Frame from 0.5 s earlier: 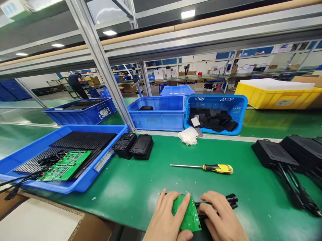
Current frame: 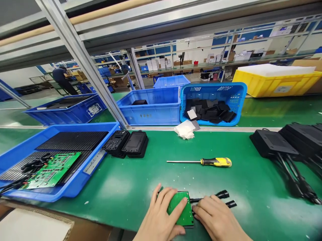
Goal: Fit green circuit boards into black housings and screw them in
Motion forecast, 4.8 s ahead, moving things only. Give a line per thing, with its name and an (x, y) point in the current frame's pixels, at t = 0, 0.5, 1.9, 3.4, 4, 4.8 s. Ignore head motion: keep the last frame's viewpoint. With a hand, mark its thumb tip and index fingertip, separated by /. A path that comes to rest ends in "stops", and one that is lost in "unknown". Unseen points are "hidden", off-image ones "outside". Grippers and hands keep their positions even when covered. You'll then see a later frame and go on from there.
green circuit board with black cables: (178, 208) (176, 208) (176, 205) (176, 211) (176, 212) (167, 209)
black plastic housing: (177, 211) (175, 210) (173, 208) (175, 213) (174, 214) (166, 212)
left hand: (186, 232)/(186, 201) (185, 235)/(184, 199) (179, 217)/(184, 206) outside/(182, 209) (188, 232)/(183, 210) (179, 231)/(181, 213)
right hand: (198, 211)/(192, 212) (194, 204)/(194, 206) (195, 212)/(190, 214) (193, 212)/(187, 213) (194, 208)/(187, 212) (180, 225)/(177, 208)

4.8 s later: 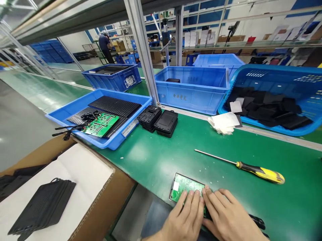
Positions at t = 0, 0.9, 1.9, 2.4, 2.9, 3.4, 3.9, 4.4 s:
green circuit board with black cables: (189, 192) (189, 190) (189, 189) (179, 181) (191, 190) (191, 196) (195, 193) hidden
black plastic housing: (189, 194) (189, 192) (189, 191) (179, 184) (190, 192) (190, 197) (194, 195) (218, 162)
yellow and black screwdriver: (237, 165) (242, 167) (208, 176) (174, 210) outside (225, 234) (271, 164) (271, 164)
left hand: (198, 215)/(202, 201) (203, 204)/(205, 201) (202, 206)/(204, 202) (200, 216)/(207, 206) outside/(200, 182) (200, 227)/(203, 190) (202, 219)/(203, 197) (178, 125)/(167, 108)
right hand: (206, 213)/(200, 195) (250, 170)/(245, 170) (190, 164)/(192, 172) (169, 192)/(173, 201) (204, 207)/(207, 219) (208, 211)/(215, 224) (232, 166)/(226, 163) (239, 175)/(221, 163)

